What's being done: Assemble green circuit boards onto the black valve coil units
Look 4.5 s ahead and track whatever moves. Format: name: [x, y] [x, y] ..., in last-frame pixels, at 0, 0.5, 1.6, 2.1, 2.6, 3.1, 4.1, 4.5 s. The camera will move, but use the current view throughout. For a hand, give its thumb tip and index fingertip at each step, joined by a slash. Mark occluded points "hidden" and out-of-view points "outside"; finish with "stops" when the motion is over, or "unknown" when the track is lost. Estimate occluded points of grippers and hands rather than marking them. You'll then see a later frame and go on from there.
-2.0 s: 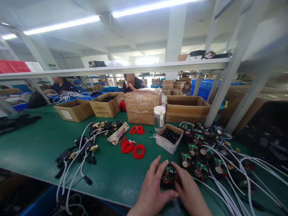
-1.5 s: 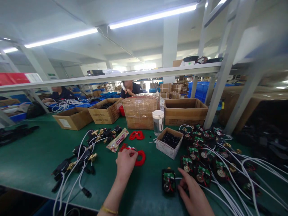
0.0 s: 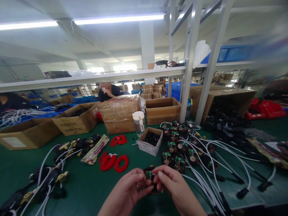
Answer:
thin red band: [150, 175] [150, 174] hidden hidden hidden [152, 190] [149, 170] [149, 169]
left hand: [145, 174]/[144, 178] [143, 170]/[146, 177] [149, 205]/[145, 183] unknown
right hand: [156, 171]/[152, 174] [157, 171]/[152, 171] [158, 212]/[142, 188] outside/[148, 201] outside/[150, 196] [159, 191]/[157, 194] [155, 172]/[151, 175] [155, 170]/[152, 172]

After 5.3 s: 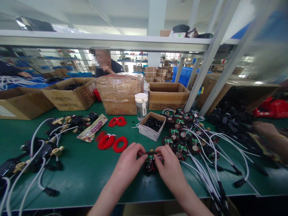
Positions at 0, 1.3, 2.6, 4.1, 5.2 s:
left hand: [144, 155]/[145, 155] [145, 155]/[146, 155] [146, 172]/[146, 153] stops
right hand: [157, 155]/[154, 154] [157, 154]/[153, 154] [155, 170]/[154, 152] [157, 125]/[154, 122] [168, 164]/[166, 160]

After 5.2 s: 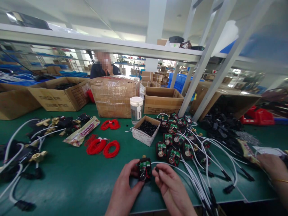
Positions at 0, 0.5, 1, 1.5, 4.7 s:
black valve coil unit with green board and white cable: [144, 170] [145, 170] [145, 170] [145, 169] [200, 157]
right hand: [160, 171]/[159, 166] [162, 170]/[160, 170] [155, 179]/[156, 171] [154, 174]/[153, 171] [230, 168]/[224, 176]

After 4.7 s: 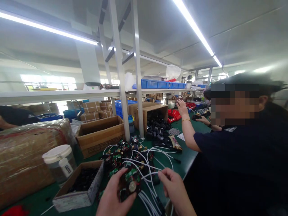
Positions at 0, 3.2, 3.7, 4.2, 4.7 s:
black valve coil unit with green board and white cable: [130, 182] hidden [153, 168] stops

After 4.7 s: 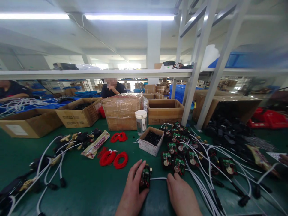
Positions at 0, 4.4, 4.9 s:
left hand: [144, 188]/[146, 162] [115, 163]/[121, 162] [114, 151]/[118, 152]

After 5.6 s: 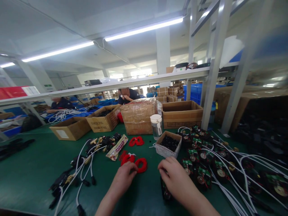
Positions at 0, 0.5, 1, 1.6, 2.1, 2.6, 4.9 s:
thin red band: hidden hidden hidden hidden hidden [132, 145] [172, 201]
left hand: [134, 172]/[137, 172] [131, 178]/[135, 178] [123, 169]/[124, 171] [128, 160]/[132, 158] [130, 157]/[131, 160] [131, 142]/[130, 146] [169, 203]/[170, 204]
right hand: [163, 168]/[159, 172] [143, 164]/[144, 161] [145, 163]/[146, 159] [138, 158]/[140, 155] [144, 153]/[142, 155] [157, 163]/[153, 164] [180, 202]/[175, 204]

